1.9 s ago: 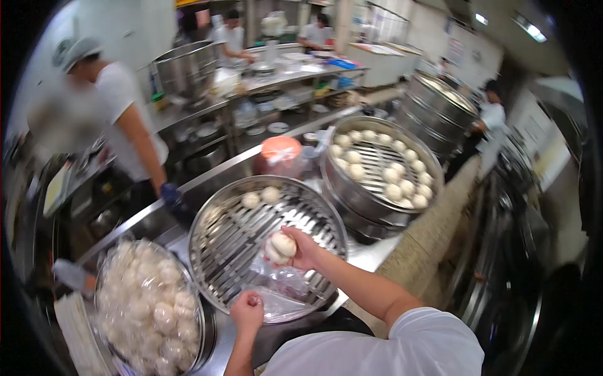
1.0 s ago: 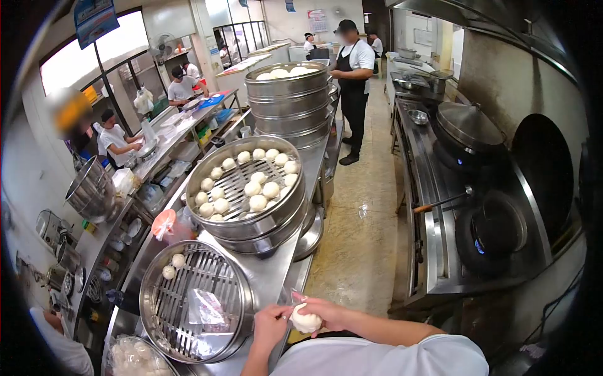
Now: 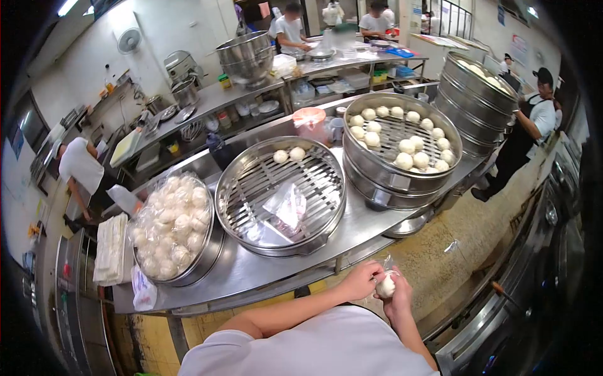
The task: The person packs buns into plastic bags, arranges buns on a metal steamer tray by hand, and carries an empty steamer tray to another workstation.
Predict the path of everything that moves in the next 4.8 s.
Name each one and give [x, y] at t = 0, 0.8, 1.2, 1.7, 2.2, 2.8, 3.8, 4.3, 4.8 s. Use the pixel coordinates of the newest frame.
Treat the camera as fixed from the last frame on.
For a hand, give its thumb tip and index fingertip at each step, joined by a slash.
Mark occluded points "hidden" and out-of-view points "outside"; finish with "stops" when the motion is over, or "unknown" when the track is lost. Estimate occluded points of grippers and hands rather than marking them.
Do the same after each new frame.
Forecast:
pair of white steamed buns: [385, 285] [396, 274] [390, 270] [391, 266] [390, 266] [385, 270] [368, 258] [341, 240] [286, 220]
small clear plastic bag: [385, 274] [398, 263] [390, 258] [389, 257] [386, 257] [387, 265] [363, 255] [338, 238] [285, 220]
left hand: [382, 275]/[380, 274] [393, 274]/[391, 270] [389, 268]/[385, 263] [380, 263]/[383, 262] [377, 277]/[381, 276] [386, 275]/[388, 266] [373, 269]/[371, 268] [345, 251]/[346, 248] [298, 237]/[296, 234]
right hand: [393, 276]/[390, 267] [408, 269]/[396, 267] [401, 265]/[386, 263] [403, 261]/[390, 260] [400, 260]/[388, 260] [378, 273]/[387, 263] [364, 269]/[372, 259] [342, 252]/[352, 232] [290, 234]/[298, 211]

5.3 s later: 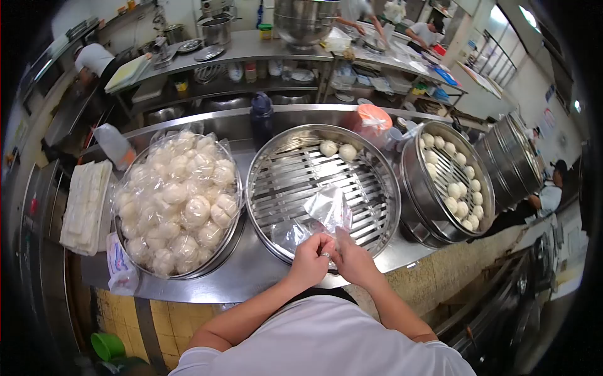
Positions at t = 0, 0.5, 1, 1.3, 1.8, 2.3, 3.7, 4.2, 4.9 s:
pair of white steamed buns: [362, 258] [358, 259] [354, 260] [366, 260] [351, 266] [337, 272] hidden hidden hidden
small clear plastic bag: [325, 241] [323, 238] [354, 257] [365, 260] [351, 262] [337, 264] hidden hidden hidden
left hand: [333, 245]/[333, 245] [323, 232]/[323, 233] [357, 241]/[355, 246] [365, 256]/[364, 254] [333, 267]/[337, 259] [336, 259]/[341, 260] [266, 204]/[260, 189] [326, 248]/[326, 236] [321, 242]/[319, 238]
right hand: [330, 254]/[340, 231] [327, 247]/[331, 240] [356, 258]/[360, 255] [362, 266]/[368, 263] [331, 265]/[333, 260] [359, 253]/[358, 247] [315, 248]/[319, 243] [335, 240]/[332, 240] [333, 245]/[337, 243]

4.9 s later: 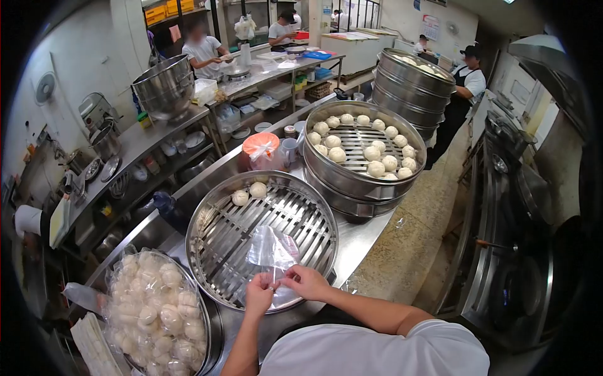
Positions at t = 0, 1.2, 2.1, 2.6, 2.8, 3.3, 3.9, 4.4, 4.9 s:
small clear plastic bag: [277, 285] [293, 280] [372, 278] [419, 273] [403, 259] [325, 256] [264, 280] [273, 277] [272, 277]
white steamed bun: [240, 197] [240, 197] [240, 197] [240, 197] [240, 197] [240, 197] [245, 202] [245, 213] [249, 217]
left hand: [276, 282]/[273, 280] [294, 282]/[294, 286] [339, 264]/[342, 271] [421, 269]/[420, 268] [396, 255]/[396, 252] [309, 260]/[301, 250] [274, 288]/[271, 286] [274, 289]/[262, 279] [273, 287]/[266, 280]
right hand: [283, 281]/[288, 276] [300, 280]/[302, 263] [399, 264]/[392, 272] [428, 259]/[421, 266] [410, 261]/[404, 258] [340, 253]/[344, 250] [243, 197]/[247, 197] [246, 215]/[243, 206] [264, 199]/[257, 189]

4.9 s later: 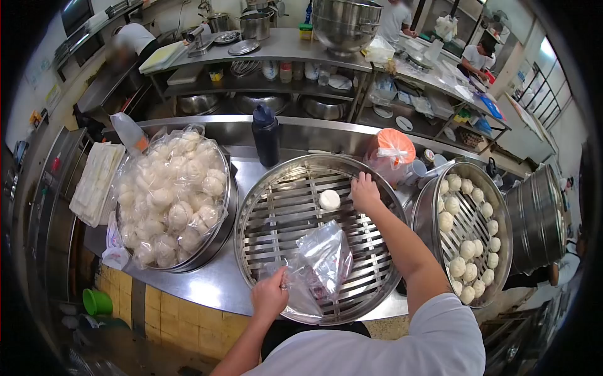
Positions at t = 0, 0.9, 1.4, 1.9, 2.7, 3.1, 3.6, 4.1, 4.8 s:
small clear plastic bag: [293, 273] [292, 276] [347, 299] [395, 364] outside [418, 366] [412, 360] [418, 362] [418, 365]
white steamed bun: [329, 199] [335, 218] [348, 353] [375, 375] outside [394, 370] [394, 363] [402, 359] [413, 356]
white steamed bun: [358, 185] [341, 212] [358, 343] [384, 369] outside [401, 365] [401, 357] [408, 354] [419, 356]
left hand: [284, 281]/[285, 269] [285, 279]/[280, 277] [351, 288]/[346, 288] [404, 357]/[402, 356] outside outside [402, 375]/[401, 373] outside/[405, 374] outside
right hand: [355, 197]/[358, 183] [345, 202]/[331, 208] [357, 351]/[352, 329] outside/[403, 356] outside/[410, 374] [414, 371]/[412, 361] [413, 365]/[407, 358] [419, 364]/[413, 356] [428, 361]/[424, 354]

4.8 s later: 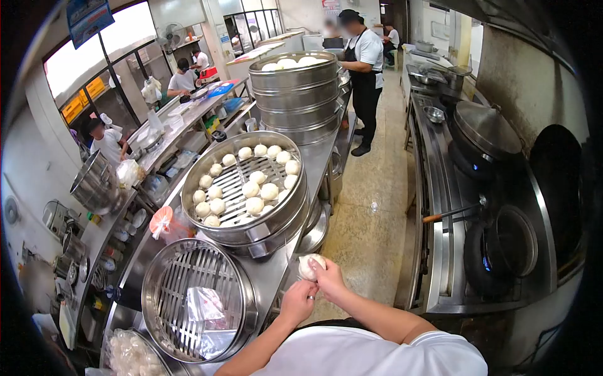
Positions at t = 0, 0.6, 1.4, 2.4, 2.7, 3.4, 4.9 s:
small clear plastic bag: [309, 270] [305, 281] [298, 284] [289, 291] [292, 291] [306, 292] [266, 302]
white steamed bun: [308, 270] [306, 284] hidden hidden hidden hidden [269, 311]
white steamed bun: [316, 262] hidden hidden hidden hidden hidden [276, 301]
left hand: [317, 289]/[314, 287] [306, 284]/[302, 282] [310, 289]/[308, 290] [305, 294]/[303, 295] [307, 295]/[305, 296] [307, 290]/[307, 292] [253, 296]/[267, 289]
right hand: [309, 259]/[308, 259] [306, 289]/[307, 271] [308, 290]/[309, 277] [296, 301]/[291, 293] [297, 298]/[293, 291] [302, 298]/[303, 296] [264, 295]/[265, 272]

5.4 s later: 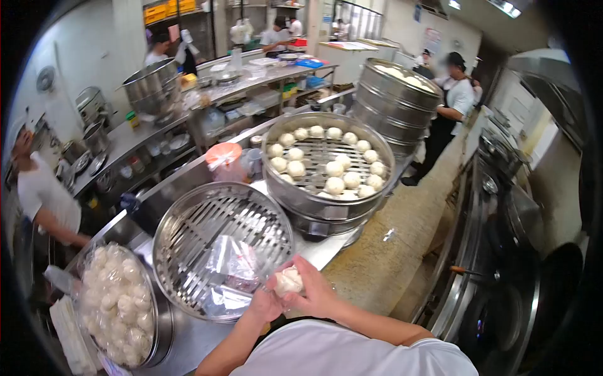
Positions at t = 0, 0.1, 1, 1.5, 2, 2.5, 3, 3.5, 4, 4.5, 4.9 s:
small clear plastic bag: [286, 281] [276, 281] [130, 316] hidden hidden hidden hidden hidden hidden hidden hidden
white steamed bun: [285, 284] [276, 285] [131, 318] hidden hidden hidden hidden hidden hidden hidden hidden
white steamed bun: [293, 276] [280, 278] [126, 307] hidden hidden hidden hidden hidden hidden hidden hidden
pack of clear plastic bags with red print: [234, 260] [234, 260] [234, 260] [234, 260] [234, 260] [234, 260] [234, 260] [234, 260] [231, 259] [238, 262] [255, 266]
left hand: [270, 274]/[293, 266] [265, 274]/[278, 264] [134, 324]/[130, 324] [171, 290]/[162, 282] [298, 284]/[296, 284] [282, 268]/[279, 272] [291, 267]/[286, 272] [282, 274]/[277, 270] [215, 263]/[206, 260] [219, 257]/[215, 260] [231, 234]/[236, 237]
right hand: [286, 297]/[296, 260] [275, 300]/[280, 261] [242, 296]/[238, 278] [266, 298]/[267, 290] [333, 301]/[337, 301] [367, 315]/[365, 313] [367, 313]/[365, 311] [309, 279]/[308, 278] [236, 278]/[238, 259] [247, 264]/[244, 256] [263, 253]/[255, 249]

